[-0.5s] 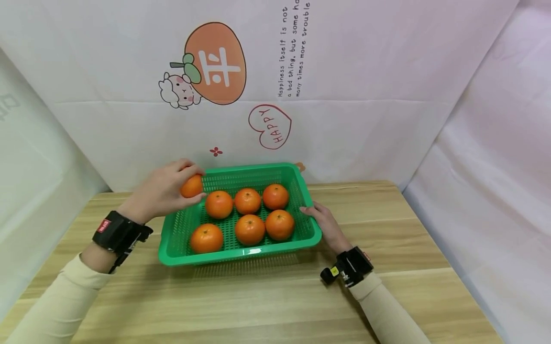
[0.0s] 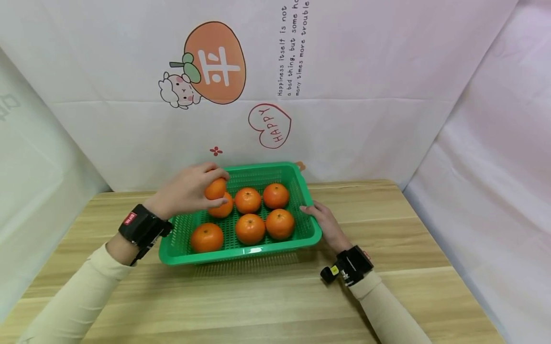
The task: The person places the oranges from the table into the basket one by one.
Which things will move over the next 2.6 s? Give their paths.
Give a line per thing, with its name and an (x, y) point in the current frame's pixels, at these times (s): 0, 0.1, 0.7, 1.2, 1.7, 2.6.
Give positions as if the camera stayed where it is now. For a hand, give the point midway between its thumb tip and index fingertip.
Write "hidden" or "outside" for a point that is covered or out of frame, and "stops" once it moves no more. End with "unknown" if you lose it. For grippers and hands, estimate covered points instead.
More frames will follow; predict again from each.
small orange: (215, 188) (221, 189) (234, 198) (233, 204) (230, 210) (232, 214)
orange: (220, 205) (220, 205) (220, 205) (212, 200) (204, 196) (205, 197)
left hand: (233, 192) (238, 194) (249, 207) (246, 214) (242, 220) (244, 221)

